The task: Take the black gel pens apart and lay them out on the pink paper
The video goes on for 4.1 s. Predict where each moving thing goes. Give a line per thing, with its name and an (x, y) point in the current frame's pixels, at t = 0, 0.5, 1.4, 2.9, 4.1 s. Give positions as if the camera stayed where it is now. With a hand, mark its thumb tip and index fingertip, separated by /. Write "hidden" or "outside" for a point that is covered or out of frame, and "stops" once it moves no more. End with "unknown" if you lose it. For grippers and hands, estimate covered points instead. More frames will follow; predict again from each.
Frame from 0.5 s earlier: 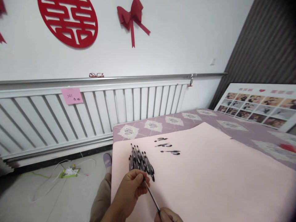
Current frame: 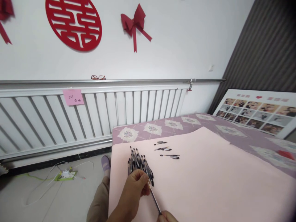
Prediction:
black gel pen: (154, 197) (157, 190) (151, 186) (149, 182) (152, 193)
small black pen end plug: hidden (161, 181) (163, 200) hidden hidden
left hand: (147, 172)/(147, 178) (156, 198)/(160, 197) (143, 178)/(145, 176) (142, 173)/(143, 172) (151, 185)/(146, 169)

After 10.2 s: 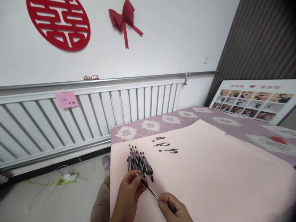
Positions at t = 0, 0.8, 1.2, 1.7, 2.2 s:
black gel pen: (150, 191) (144, 185) (144, 185) (146, 185) (150, 187)
clear and black pen cap: (171, 207) (175, 199) (172, 200) (175, 204) (176, 205)
left hand: (140, 175)/(139, 173) (132, 175)/(131, 172) stops
right hand: (157, 198)/(160, 204) (168, 194)/(170, 191) (165, 196)/(164, 191) (164, 198)/(164, 192) (166, 198)/(166, 197)

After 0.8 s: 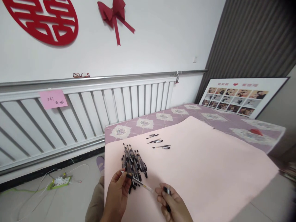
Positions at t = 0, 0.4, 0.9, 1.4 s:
right hand: (160, 188)/(162, 185) (157, 190)/(156, 185) (157, 192)/(156, 187) (158, 192)/(158, 191)

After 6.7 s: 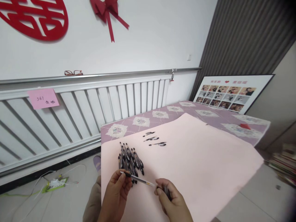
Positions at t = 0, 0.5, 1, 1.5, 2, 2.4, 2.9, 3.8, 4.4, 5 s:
black gel pen: (138, 179) (139, 181) (139, 182) (141, 182) (141, 181) (142, 183) (139, 183) (166, 160) (164, 150) (164, 150)
clear and black pen cap: (167, 192) (166, 193) (165, 196) (166, 196) (171, 195) (174, 194) (178, 193) hidden hidden hidden
left hand: (126, 174)/(124, 171) (126, 174)/(124, 172) (127, 175)/(125, 173) (129, 177)/(128, 174) (128, 176)/(126, 174) (130, 177)/(128, 175) (129, 177)/(127, 175) (165, 158)/(164, 159) (161, 151)/(162, 152) (163, 145)/(162, 144)
right hand: (157, 185)/(156, 183) (156, 189)/(157, 188) (155, 192)/(157, 195) (156, 191)/(157, 190) (170, 182)/(165, 179) (158, 186)/(160, 198) (169, 189)/(169, 188) (170, 162)/(167, 162) (167, 150)/(164, 150) (167, 150)/(162, 148)

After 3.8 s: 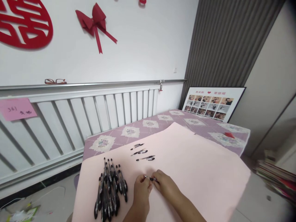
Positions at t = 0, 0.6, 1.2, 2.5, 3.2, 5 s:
black gel pen: (150, 179) (150, 165) (151, 165) (147, 158) stops
black gel pen with loose cap: (148, 158) (148, 158) (151, 156) (145, 152) stops
left hand: (149, 177)/(148, 178) (147, 166)/(148, 168) (150, 158)/(149, 157) (143, 154)/(144, 152) (142, 153)/(143, 152) unknown
right hand: (155, 181)/(152, 181) (153, 165)/(151, 165) (153, 164)/(149, 163) (149, 158)/(147, 159) (153, 153)/(152, 152) (153, 156)/(152, 153)

